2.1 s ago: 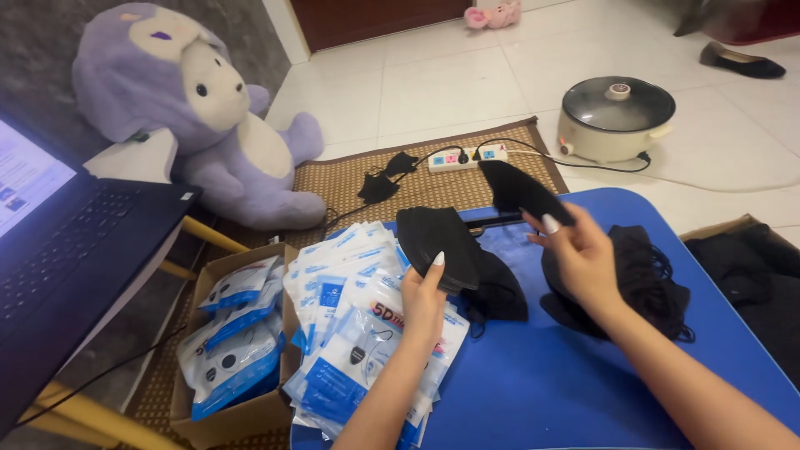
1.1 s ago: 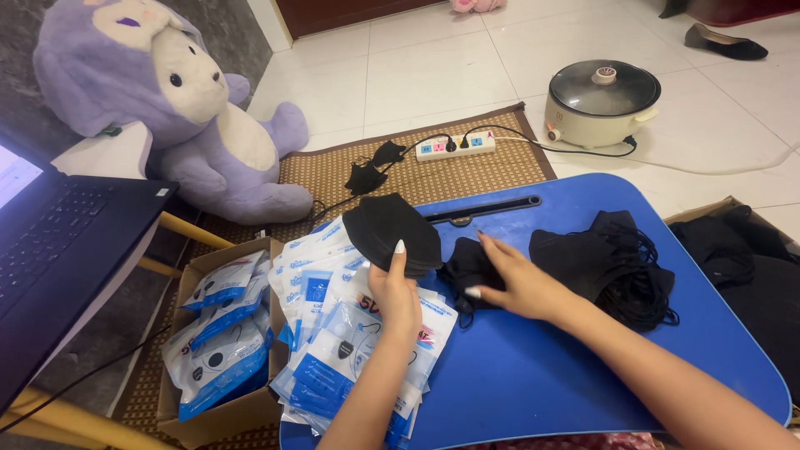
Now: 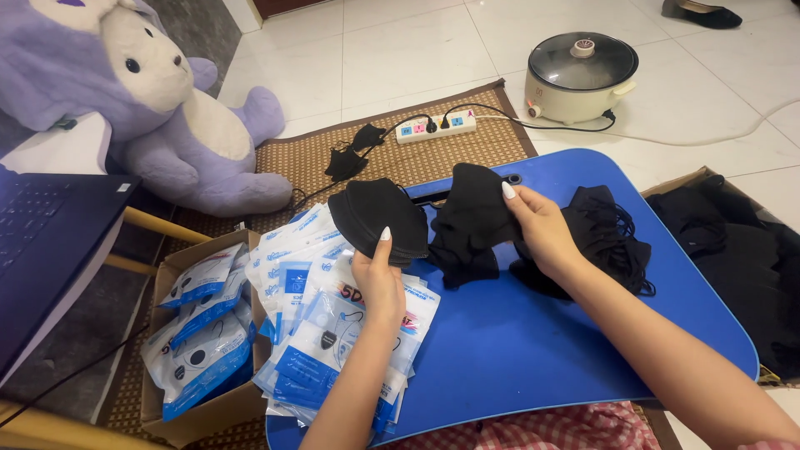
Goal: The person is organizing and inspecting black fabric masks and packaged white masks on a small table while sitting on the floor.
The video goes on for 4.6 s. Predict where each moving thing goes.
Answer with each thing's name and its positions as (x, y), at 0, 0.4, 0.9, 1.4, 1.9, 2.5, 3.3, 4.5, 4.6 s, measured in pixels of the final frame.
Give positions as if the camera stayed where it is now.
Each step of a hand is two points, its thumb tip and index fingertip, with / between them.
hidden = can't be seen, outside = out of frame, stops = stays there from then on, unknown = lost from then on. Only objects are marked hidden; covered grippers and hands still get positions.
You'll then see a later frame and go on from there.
stack of black fabric masks: (379, 220) (379, 220) (379, 220) (383, 220) (382, 220) (398, 218) (406, 220) (377, 219) (377, 219)
black fabric mask: (478, 209) (471, 188) (462, 189) (475, 185) (460, 206) (479, 187) (409, 214) hidden hidden
left hand: (389, 226)/(373, 219) (388, 225)/(373, 216) (387, 226)/(375, 216) (391, 226)/(377, 216) (389, 227)/(375, 217) (411, 225)/(403, 216) (416, 227)/(411, 207) (382, 222)/(374, 214) (382, 220)/(374, 215)
right hand: (507, 192)/(491, 194) (501, 201)/(492, 180) (499, 191)/(492, 215) (497, 191)/(500, 205) (518, 198)/(487, 180) (507, 192)/(505, 179) (462, 236)/(455, 212) (469, 238)/(486, 191) (465, 262)/(489, 201)

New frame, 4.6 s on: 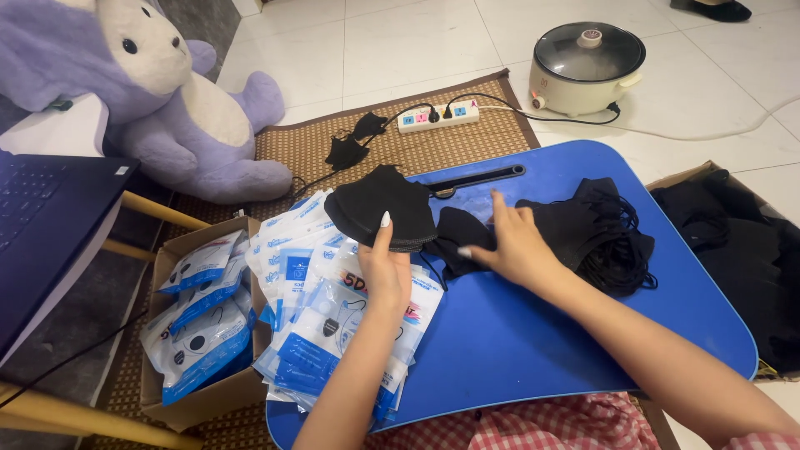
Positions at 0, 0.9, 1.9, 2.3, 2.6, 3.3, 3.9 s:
stack of black fabric masks: (381, 209) (402, 211) (466, 240) (424, 223) (423, 217) (434, 212) (437, 208)
black fabric mask: (462, 240) (462, 184) hidden hidden hidden hidden hidden
left hand: (386, 210)/(378, 204) (409, 211)/(405, 211) (483, 264)/(469, 218) (431, 220)/(417, 220) (433, 217)/(431, 205) (436, 227)/(442, 208) (420, 223)/(438, 207)
right hand: (468, 253)/(494, 193) (497, 212)/(485, 187) (451, 258)/(458, 210) (479, 218)/(475, 189) (444, 262)/(436, 221) (482, 224)/(475, 186) (459, 249)/(461, 198)

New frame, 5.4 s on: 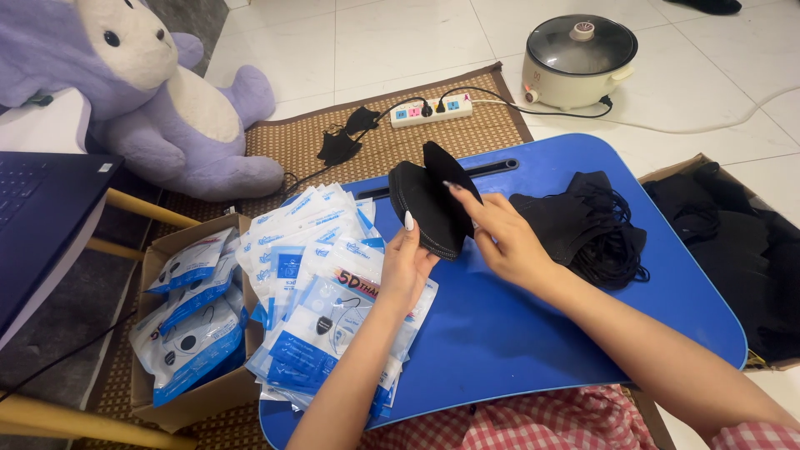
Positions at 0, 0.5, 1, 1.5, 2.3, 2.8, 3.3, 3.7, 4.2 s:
left hand: (412, 219)/(431, 202) (406, 217)/(429, 200) (407, 216)/(430, 200) (402, 216)/(426, 199) (404, 215)/(428, 198) (416, 224)/(430, 203) (428, 223)/(431, 199) (418, 220)/(429, 200) (418, 221)/(433, 204)
right hand: (481, 225)/(460, 188) (466, 224)/(460, 177) (472, 223)/(462, 176) (458, 233)/(455, 181) (476, 226)/(453, 193) (448, 251)/(450, 186) (454, 243)/(449, 188) (462, 235)/(454, 188) (475, 224)/(455, 185)

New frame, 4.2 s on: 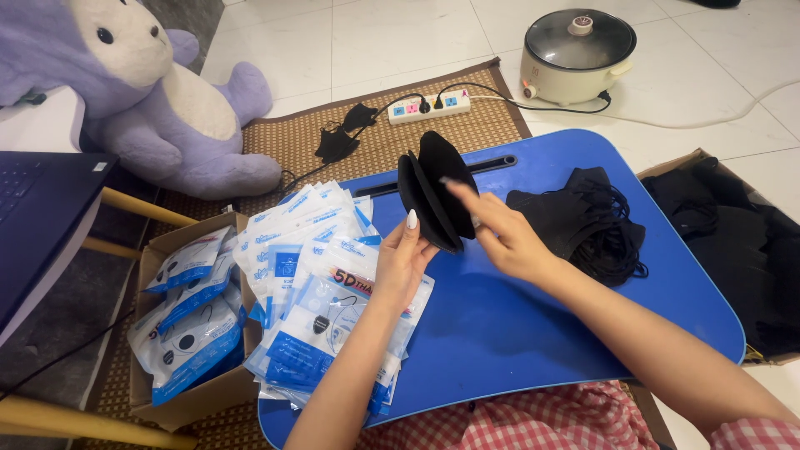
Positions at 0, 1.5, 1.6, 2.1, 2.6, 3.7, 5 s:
stack of black fabric masks: (435, 194) (411, 213) (422, 219) (435, 222) (452, 223) (414, 205) (427, 197)
small bunch of black fabric masks: (548, 217) (512, 222) (507, 226) (472, 221) hidden hidden hidden
left hand: (417, 218)/(431, 200) (413, 205)/(414, 204) (421, 210)/(422, 215) (440, 224)/(440, 216) (467, 252)/(448, 207) (430, 215)/(414, 206) (422, 216)/(427, 198)
right hand: (474, 220)/(454, 181) (500, 180)/(493, 184) (493, 180)/(486, 181) (469, 207)/(468, 178) (438, 268)/(444, 188) (438, 247)/(428, 206) (484, 213)/(457, 185)

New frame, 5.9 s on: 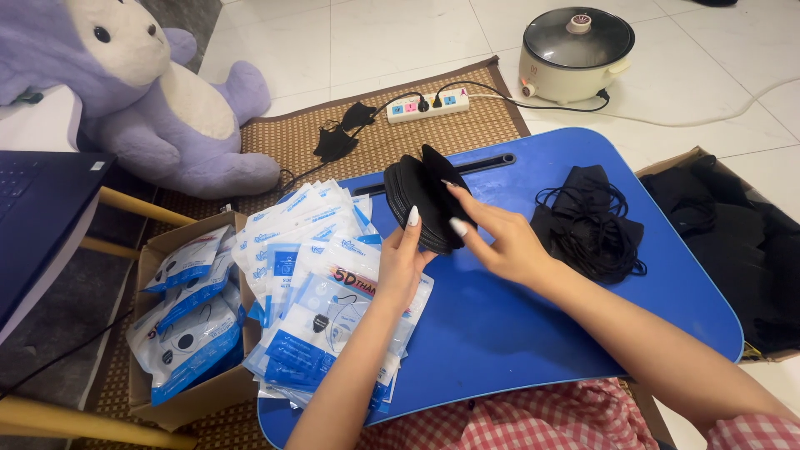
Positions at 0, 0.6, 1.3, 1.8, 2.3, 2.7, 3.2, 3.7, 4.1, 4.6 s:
left hand: (419, 212)/(431, 200) (413, 213)/(431, 200) (412, 213)/(431, 198) (410, 213)/(432, 200) (409, 214)/(429, 198) (408, 212)/(432, 197) (407, 212)/(432, 200) (402, 211)/(426, 197) (403, 212)/(428, 199) (395, 209)/(424, 195)
right hand: (459, 226)/(452, 185) (486, 214)/(468, 180) (477, 213)/(467, 172) (457, 228)/(460, 171) (475, 212)/(463, 171) (456, 230)/(455, 175) (473, 217)/(454, 180) (457, 229)/(456, 175) (470, 220)/(460, 180) (474, 218)/(458, 180)

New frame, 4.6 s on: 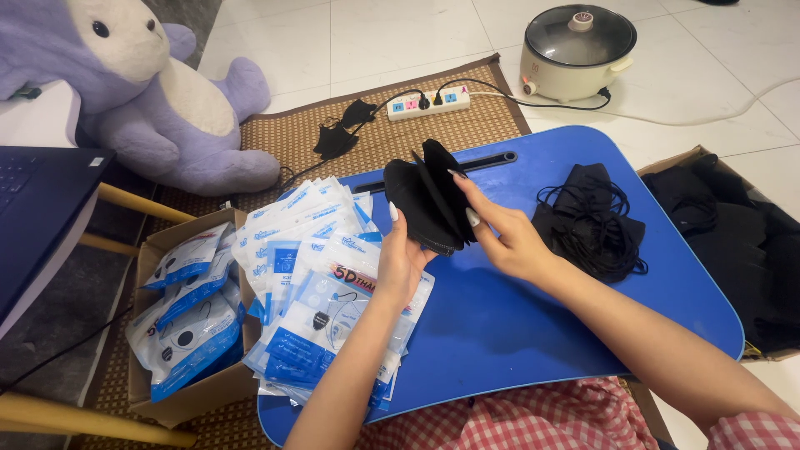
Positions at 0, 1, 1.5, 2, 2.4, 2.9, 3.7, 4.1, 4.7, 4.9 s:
stack of black fabric masks: (428, 200) (429, 200) (430, 199) (428, 200) (431, 199) (416, 203) (446, 206) (448, 209) (447, 212) (446, 204)
left hand: (397, 207)/(426, 193) (389, 209)/(418, 191) (390, 210)/(417, 192) (395, 208)/(422, 193) (397, 208)/(422, 192) (422, 210)/(418, 196) (420, 234)/(414, 203) (418, 238)/(410, 206) (415, 240)/(414, 216) (413, 238)/(413, 207)
right hand: (476, 217)/(461, 179) (460, 229)/(453, 181) (456, 235)/(458, 180) (468, 222)/(459, 180) (464, 226)/(455, 182) (445, 258)/(427, 211) (465, 225)/(463, 202) (469, 222)/(466, 195) (476, 220)/(473, 209) (472, 218)/(472, 205)

